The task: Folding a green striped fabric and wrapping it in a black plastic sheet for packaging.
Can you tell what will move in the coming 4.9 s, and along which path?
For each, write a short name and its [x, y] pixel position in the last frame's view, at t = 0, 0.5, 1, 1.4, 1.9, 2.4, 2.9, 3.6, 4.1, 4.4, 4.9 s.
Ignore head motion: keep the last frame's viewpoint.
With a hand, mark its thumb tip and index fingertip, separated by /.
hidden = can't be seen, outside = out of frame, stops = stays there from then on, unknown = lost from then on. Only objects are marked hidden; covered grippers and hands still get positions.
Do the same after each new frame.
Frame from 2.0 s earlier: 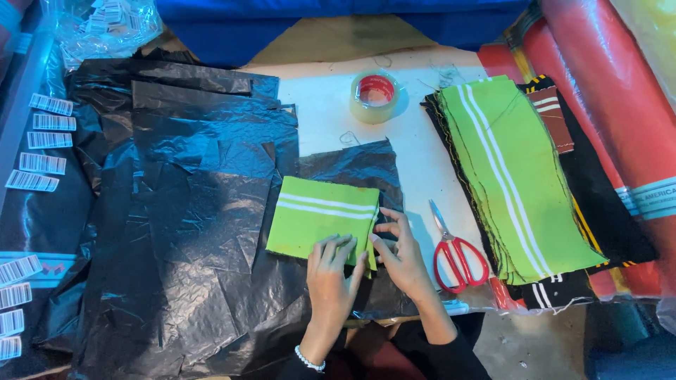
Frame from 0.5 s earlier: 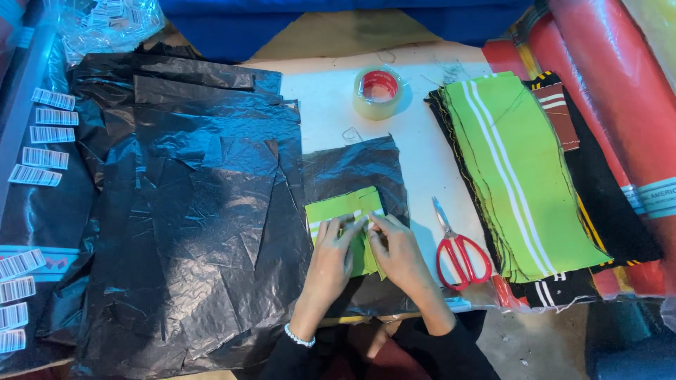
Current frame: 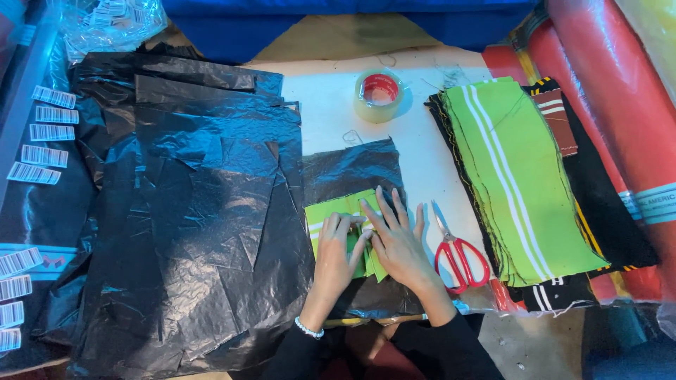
folded green fabric with white stripes: [344, 235] [344, 235] [327, 236] [328, 240] [339, 240] [363, 241] [366, 250] [359, 241] [360, 239] [362, 246] [353, 231]
left hand: [366, 233]/[361, 223] [358, 237]/[360, 234] [318, 235]/[311, 228] [319, 236]/[292, 214] [324, 225]/[324, 219] [346, 226]/[358, 210] [353, 224]/[360, 198] [361, 244]/[358, 216] [359, 241]/[357, 216] [337, 213]/[347, 204] [344, 221]/[327, 195]
right hand: [372, 229]/[361, 204] [363, 235]/[387, 233] [320, 276]/[325, 247] [334, 252]/[349, 215] [342, 253]/[345, 217] [377, 213]/[366, 208] [369, 215]/[357, 193] [348, 268]/[359, 209] [355, 263]/[361, 210] [380, 236]/[398, 185] [356, 222]/[353, 199]

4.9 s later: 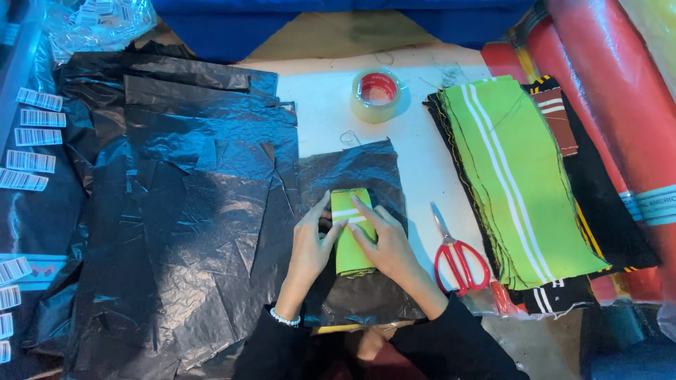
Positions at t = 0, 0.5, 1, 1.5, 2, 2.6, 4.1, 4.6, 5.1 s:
folded green fabric with white stripes: [353, 232] [356, 238] [362, 242] [349, 247] [348, 244] [359, 235] [352, 241] stops
left hand: [344, 222]/[327, 195] [354, 234]/[349, 208] [364, 249]/[361, 212] [355, 249]/[363, 237] [356, 246]/[358, 227] [365, 240]/[364, 220] [367, 171]/[359, 179] [356, 173]/[351, 184] [326, 174]/[321, 189]
right hand: [356, 223]/[352, 199] [360, 226]/[362, 199] [372, 225]/[380, 193] [385, 228]/[388, 232] [383, 217]/[375, 199] [384, 198]/[385, 173] [356, 298]/[354, 274] [383, 244]/[378, 226] [345, 249]/[348, 212]

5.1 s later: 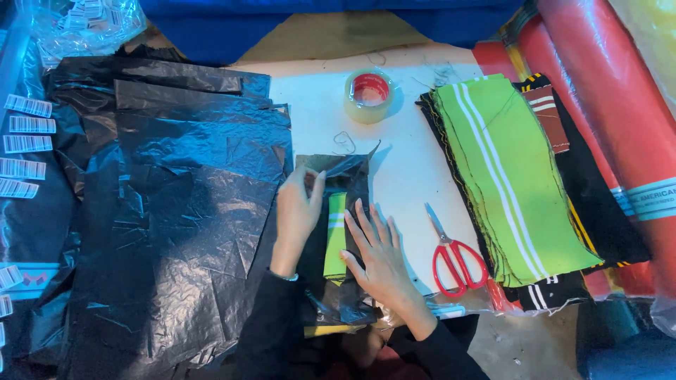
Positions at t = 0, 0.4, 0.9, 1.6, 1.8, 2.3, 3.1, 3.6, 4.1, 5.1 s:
folded green fabric with white stripes: [339, 235] [339, 235] [339, 235] [356, 230] [358, 229] [358, 229] [346, 268] [348, 267] [351, 268] [358, 255]
small black plastic sheet: [337, 234] [332, 237] [351, 238] stops
left hand: [319, 175]/[315, 190] [312, 232]/[302, 230] [311, 233]/[307, 222] [347, 242]/[346, 227] [345, 247]/[351, 223] [340, 240]/[322, 212] [330, 274]/[321, 241] [337, 269]/[322, 236] [335, 279]/[342, 250] [326, 236]/[326, 209]
right hand: [340, 250]/[342, 213] [339, 251]/[341, 212] [404, 229]/[415, 202] [364, 228]/[366, 216] [365, 232]/[365, 208] [362, 234]/[357, 211] [342, 264]/[338, 241] [352, 262]/[348, 235] [363, 279]/[352, 252] [376, 230]/[373, 211]

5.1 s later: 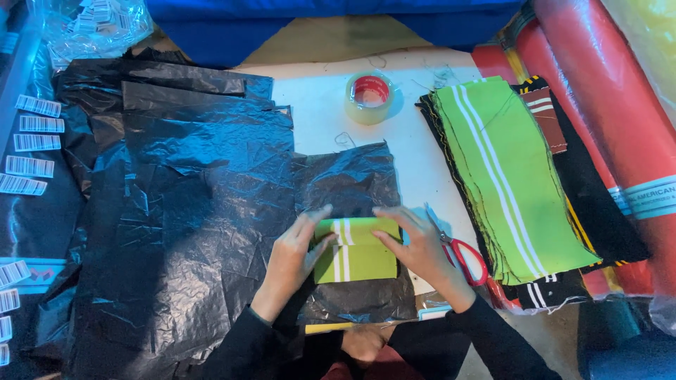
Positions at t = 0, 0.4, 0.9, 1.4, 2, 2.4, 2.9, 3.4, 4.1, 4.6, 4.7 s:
folded green fabric with white stripes: [355, 249] [356, 240] [356, 233] [356, 236] [355, 236] [356, 234] [357, 225] stops
left hand: [328, 236]/[329, 209] [337, 242]/[335, 235] [352, 254]/[339, 224] [348, 256]/[332, 217] [344, 252]/[342, 211] [338, 199]/[334, 195] [336, 214]/[337, 199] [328, 188]/[323, 187] [364, 241]/[357, 205] [369, 278]/[356, 200] [370, 276]/[355, 201]
right hand: [378, 230]/[375, 211] [374, 230]/[369, 216] [371, 195]/[369, 190] [372, 200]/[377, 210] [366, 199]/[372, 212] [370, 193]/[370, 192] [382, 196]/[383, 187] [384, 189]/[386, 186] [365, 201]/[365, 179] [370, 281]/[366, 225] [375, 280]/[372, 229]

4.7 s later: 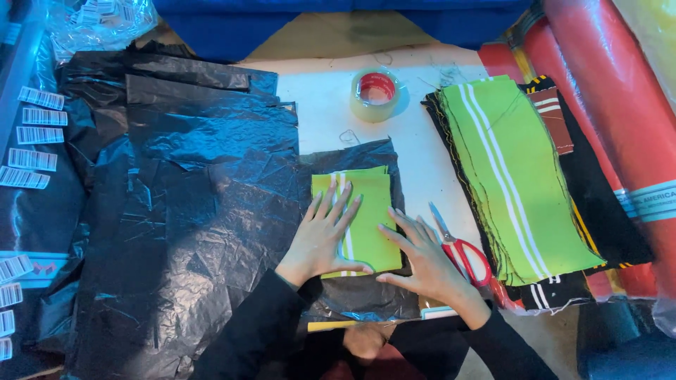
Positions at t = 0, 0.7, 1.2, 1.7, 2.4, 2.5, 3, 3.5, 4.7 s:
folded green fabric with white stripes: [356, 222] [354, 220] [347, 219] [337, 221] [335, 221] [337, 220] [352, 219] [357, 224] [356, 205]
left hand: [374, 272]/[360, 197] [361, 243]/[355, 195] [349, 236]/[348, 198] [343, 193]/[322, 198] [329, 188]/[319, 158] [330, 188]/[327, 155] [312, 176]/[305, 156] [355, 285]/[361, 249] [338, 204]/[328, 209]
right hand: [378, 277]/[376, 226] [398, 234]/[397, 209] [350, 254]/[355, 223] [332, 272]/[328, 244] [330, 285]/[324, 261] [331, 287]/[326, 260] [376, 264]/[400, 239] [378, 287]/[377, 249] [391, 210]/[401, 196]

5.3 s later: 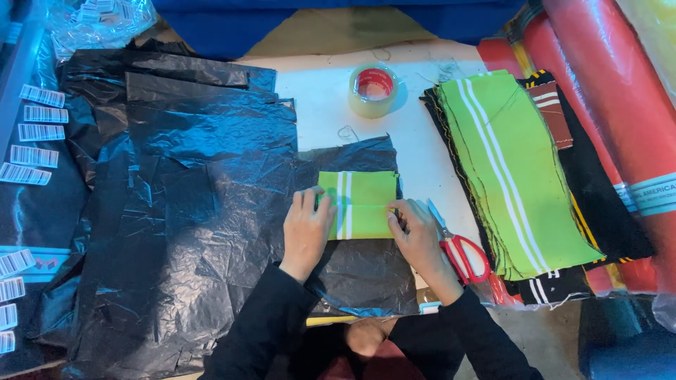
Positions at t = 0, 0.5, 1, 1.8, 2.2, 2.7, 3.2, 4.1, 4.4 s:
folded green fabric with white stripes: [358, 205] [358, 206] [359, 190] [356, 191] [348, 210] [353, 222] [357, 223] [365, 223] [367, 222]
small black plastic sheet: [354, 226] [354, 226] [354, 226] [354, 226] [354, 226] [354, 226] [355, 226] [370, 224] [370, 225]
left hand: [335, 205]/[331, 203] [351, 237]/[351, 220] [346, 182]/[339, 180] [345, 177]/[338, 179] [318, 181]/[333, 176] [321, 189]/[327, 178] [316, 222]/[305, 222] [343, 224]/[351, 208] [366, 235]/[358, 195]
right hand: [393, 211]/[390, 205] [373, 232]/[378, 218] [381, 187]/[387, 185] [352, 192]/[363, 178] [335, 232]/[336, 205] [343, 259]/[341, 224] [347, 260]/[345, 227] [352, 257]/[362, 188] [359, 255]/[368, 183]

